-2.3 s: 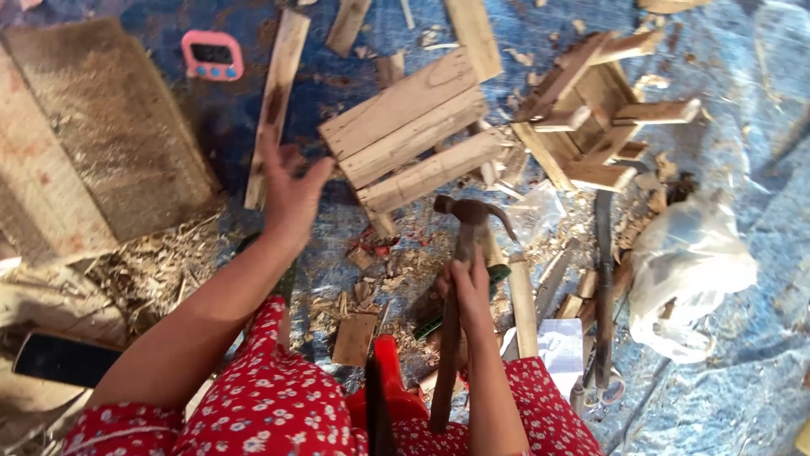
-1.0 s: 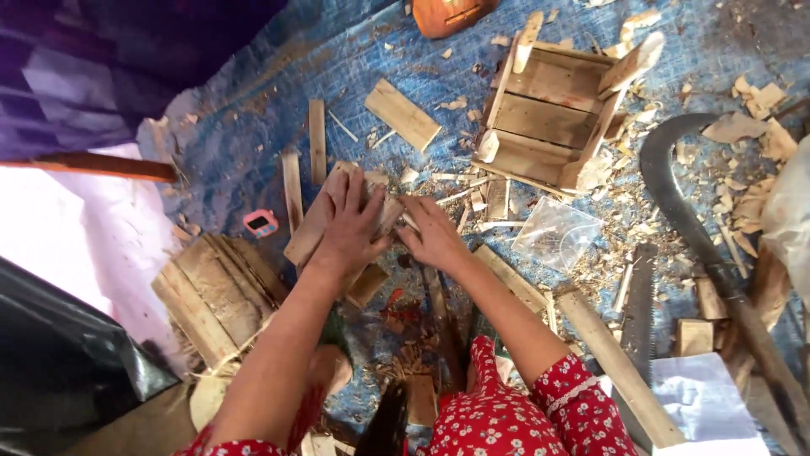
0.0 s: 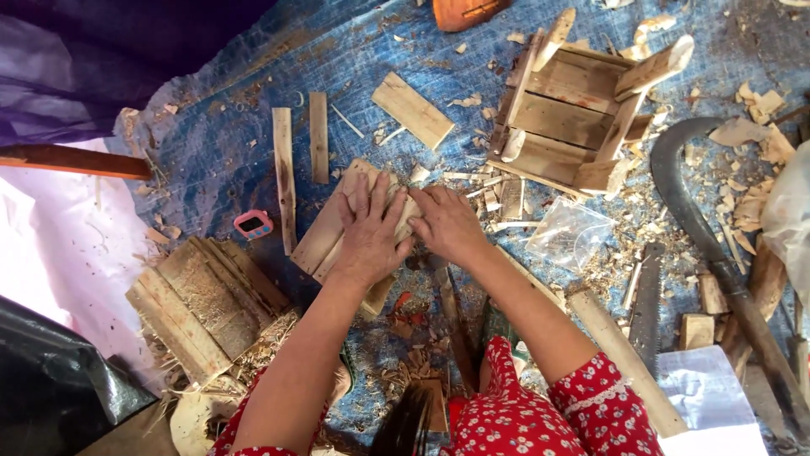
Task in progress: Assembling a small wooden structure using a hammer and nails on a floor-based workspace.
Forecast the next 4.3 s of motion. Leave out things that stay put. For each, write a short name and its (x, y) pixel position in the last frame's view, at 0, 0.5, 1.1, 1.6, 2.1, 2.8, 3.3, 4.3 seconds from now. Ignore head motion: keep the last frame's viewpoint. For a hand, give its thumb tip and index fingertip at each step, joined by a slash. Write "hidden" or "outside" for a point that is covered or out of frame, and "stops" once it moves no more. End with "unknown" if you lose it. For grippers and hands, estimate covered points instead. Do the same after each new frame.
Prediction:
claw hammer: (453, 317) (453, 317) (451, 301) (522, 285) (478, 232) (441, 227) (508, 262) (461, 229)
small slatted wooden stool: (354, 228) (370, 229) (368, 217) (372, 210) (379, 212) (373, 212) (360, 229) (364, 237)
narrow wooden slat: (390, 241) (390, 247) (402, 223) (408, 222) (406, 226) (400, 229) (384, 249) (378, 252)
left hand: (410, 239)/(405, 188) (382, 216)/(347, 171) (413, 229)/(375, 171) (413, 228)/(377, 169) (412, 230)/(378, 173) (407, 236)/(376, 175) (416, 225)/(416, 201) (408, 201)/(410, 194)
right hand: (412, 218)/(413, 192) (417, 226)/(422, 188) (439, 305)/(458, 279) (510, 282)/(500, 278) (458, 252)/(479, 228) (436, 249)/(450, 211) (485, 265)/(510, 231) (452, 242)/(462, 216)

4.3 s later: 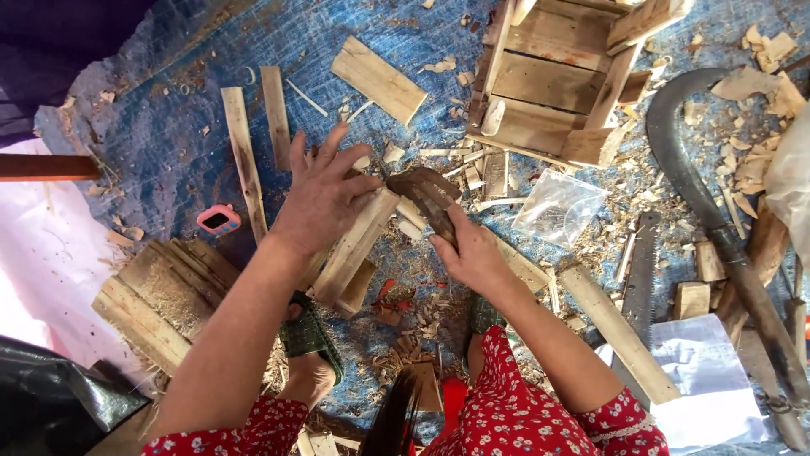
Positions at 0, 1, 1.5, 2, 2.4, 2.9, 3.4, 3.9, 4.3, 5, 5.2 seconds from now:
claw hammer: (440, 218) (466, 255) (456, 289) (466, 262) (420, 290) (435, 281) (374, 303) (386, 296) (389, 291) (371, 298) (388, 283)
small slatted wooden stool: (335, 234) (340, 214) (344, 218) (339, 206) (322, 212) stops
narrow wooden slat: (354, 247) (365, 228) (362, 247) (357, 234) stops
left hand: (377, 195)/(379, 186) (365, 220)/(319, 184) (302, 321)/(277, 321) (314, 274)/(260, 252) (331, 283)/(259, 245) (339, 285)/(267, 233) (339, 291)/(268, 237) (342, 297)/(272, 237) (326, 284)/(278, 237) (317, 291)/(276, 239) (316, 292)/(273, 242)
right hand: (430, 234)/(440, 203) (485, 270)/(491, 246) (489, 243)/(477, 224) (480, 296)/(485, 261) (430, 315)/(441, 296) (437, 322)/(444, 293) (373, 328)/(373, 296) (384, 317)/(384, 285) (391, 305)/(378, 277) (366, 319)/(364, 292) (386, 306)/(384, 280)

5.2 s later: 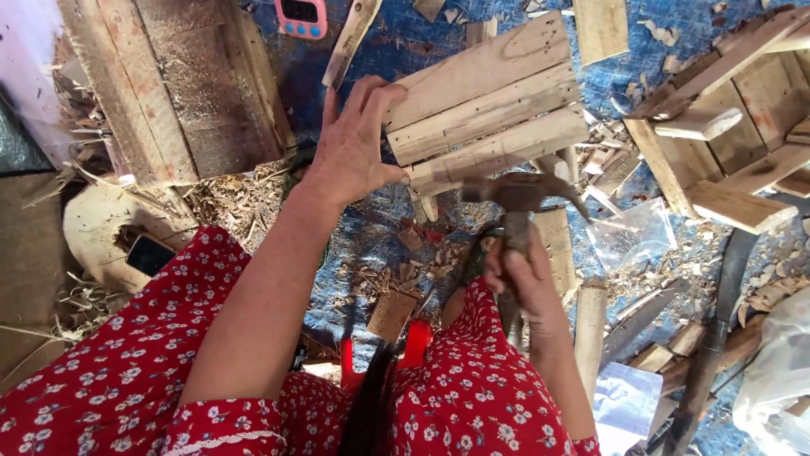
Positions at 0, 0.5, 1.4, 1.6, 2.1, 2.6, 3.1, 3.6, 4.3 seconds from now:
claw hammer: (516, 231) (481, 238) (527, 261) (518, 271) (518, 271) (523, 272) (615, 210) (632, 199) (609, 189)
small slatted wooden stool: (483, 108) (473, 113) (494, 110) (474, 110) (488, 113) (480, 118) (470, 116) (465, 115) (460, 109)
narrow wooden slat: (499, 151) (487, 153) (504, 156) (500, 157) (511, 155) (488, 156) (477, 154) (473, 152) (467, 147)
left hand: (397, 182)/(402, 96) (392, 181)/(395, 97) (427, 192)/(419, 102) (454, 206)/(478, 111) (466, 189)/(500, 90) (532, 175)/(561, 87) (513, 168)/(552, 73) (512, 164)/(548, 72) (515, 159)/(552, 64)
right hand: (503, 253)/(501, 221) (477, 263)/(470, 243) (516, 287)/(533, 264) (539, 260)/(557, 233) (553, 205)/(582, 160) (514, 300)/(533, 275) (581, 244)/(624, 207) (584, 236)/(630, 209) (584, 244)/(628, 192)

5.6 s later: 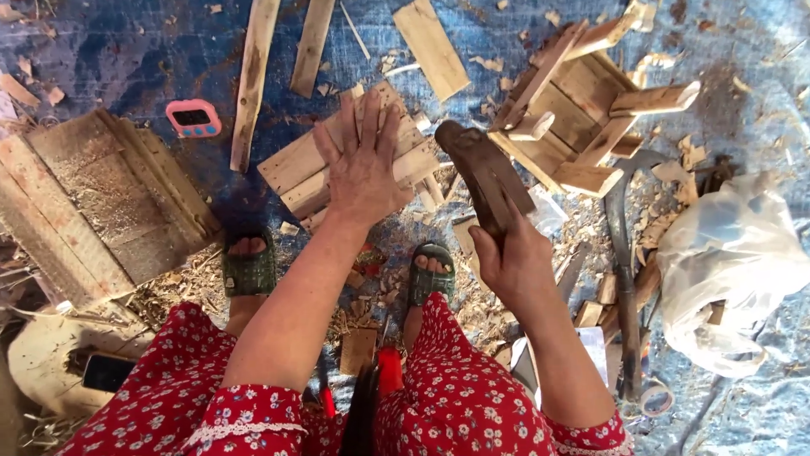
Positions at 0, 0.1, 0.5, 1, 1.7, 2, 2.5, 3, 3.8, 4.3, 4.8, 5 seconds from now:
claw hammer: (487, 184) (469, 186) (498, 207) (486, 270) (503, 285) (503, 285) (503, 285) (503, 285) (503, 285) (476, 286) (482, 264) (476, 265)
small slatted wooden stool: (349, 155) (347, 157) (350, 154) (334, 179) (345, 169) (336, 166) (337, 168) (310, 155) (328, 157) (315, 162) (332, 175) (332, 175)
narrow wooden slat: (367, 180) (366, 182) (365, 179) (361, 208) (373, 200) (354, 197) (354, 198) (323, 187) (337, 174) (346, 166) (368, 176) (368, 176)
left hand: (398, 180)/(393, 107) (398, 182)/(393, 107) (407, 185)/(399, 110) (419, 171)/(412, 163) (413, 180)/(417, 156) (407, 266)/(392, 239) (359, 268)/(352, 257) (336, 240)/(314, 223) (364, 224)/(351, 189) (329, 237)/(308, 213) (347, 242)/(320, 213) (373, 290)/(372, 290)
right hand: (470, 233)/(500, 195) (446, 232)/(469, 193) (479, 239)/(498, 221) (466, 255)/(466, 231) (414, 222)/(441, 179) (458, 247)/(472, 224) (414, 214)/(428, 190) (402, 202)/(409, 173) (395, 226)/(396, 196) (454, 289)/(460, 266) (457, 288)/(469, 265) (450, 293)/(459, 270)

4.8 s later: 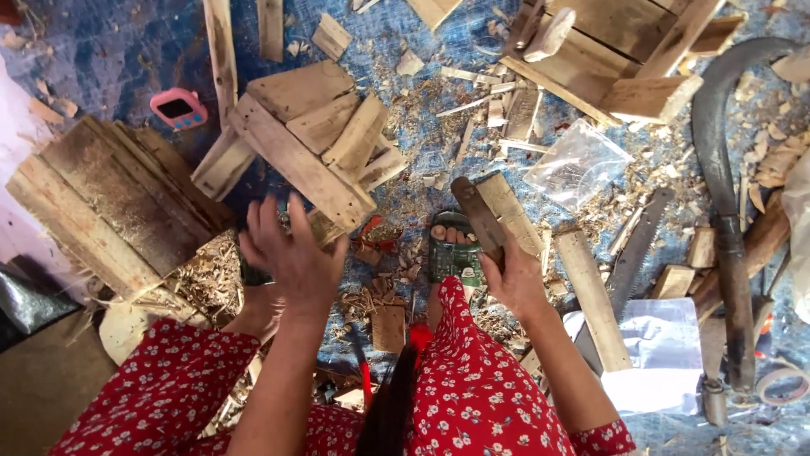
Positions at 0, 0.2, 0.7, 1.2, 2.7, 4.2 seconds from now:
claw hammer: (485, 231) (478, 232) (442, 230) (432, 208) (522, 254) (541, 268)
small slatted wooden stool: (304, 146) (304, 146) (308, 157) (316, 173) (322, 183) (318, 186)
narrow wooden slat: (354, 139) (354, 139) (358, 146) (366, 167) (372, 182) (335, 220)
left hand: (341, 218)/(295, 194) (386, 263)/(384, 264) (377, 230)/(355, 212) (371, 215)/(359, 185) (382, 228)/(376, 212) (259, 173)/(275, 165)
right hand: (480, 254)/(496, 224) (473, 261)/(485, 231) (457, 253)/(461, 220) (441, 235)/(446, 198) (515, 277)/(535, 249) (390, 214)/(412, 149)

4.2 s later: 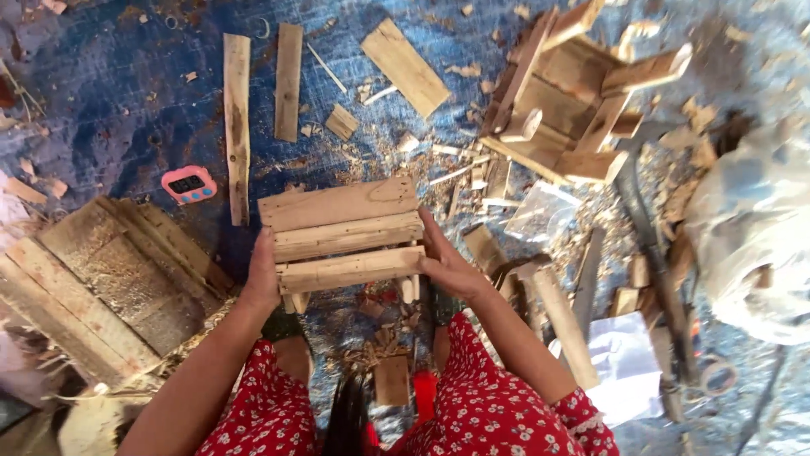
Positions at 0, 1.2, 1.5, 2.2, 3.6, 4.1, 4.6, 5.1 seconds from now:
claw hammer: (529, 304) (529, 304) (529, 304) (529, 304) (424, 209) (508, 273) (521, 293) (521, 293)
small slatted wooden stool: (342, 237) (333, 223) (338, 222) (352, 212) (340, 220) (341, 214) (324, 213) (344, 198)
narrow wooden slat: (351, 269) (347, 256) (353, 258) (368, 248) (360, 251) (359, 247) (307, 240) (292, 215)
left hand: (269, 228)/(273, 222) (259, 219)/(263, 214) (271, 222)/(273, 213) (372, 265)/(375, 180) (371, 266)/(368, 184) (367, 266)/(371, 186) (326, 265)/(310, 205) (288, 239)/(288, 212)
right hand: (417, 257)/(419, 204) (397, 267)/(395, 244) (403, 265)/(399, 241) (441, 243)/(431, 209) (427, 238)/(427, 195) (499, 276)/(508, 255) (366, 237)/(355, 214) (418, 213)/(408, 190)

